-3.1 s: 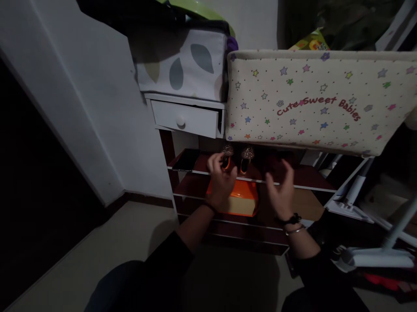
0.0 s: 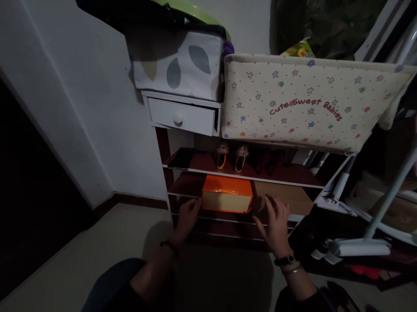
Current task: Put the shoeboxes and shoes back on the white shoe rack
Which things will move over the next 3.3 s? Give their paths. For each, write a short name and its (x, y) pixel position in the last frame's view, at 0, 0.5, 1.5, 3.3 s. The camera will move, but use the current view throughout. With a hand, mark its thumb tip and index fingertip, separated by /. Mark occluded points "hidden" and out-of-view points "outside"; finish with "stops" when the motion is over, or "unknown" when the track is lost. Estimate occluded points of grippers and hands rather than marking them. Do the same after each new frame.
orange shoebox: (227, 193) (226, 193) (200, 192) (202, 194)
left hand: (204, 197)/(199, 209) (206, 201)/(205, 206) (161, 194)/(167, 195) (170, 199)/(174, 202)
right hand: (257, 215)/(265, 198) (251, 208)/(252, 194) (283, 228)/(284, 214) unknown

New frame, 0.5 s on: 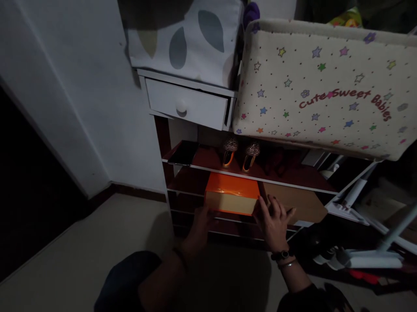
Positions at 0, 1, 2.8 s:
orange shoebox: (232, 194) (203, 192) (205, 195)
left hand: (209, 201)/(208, 207) (159, 192)/(166, 192) (169, 197)/(173, 202)
right hand: (258, 211)/(261, 197) (291, 234)/(296, 222) unknown

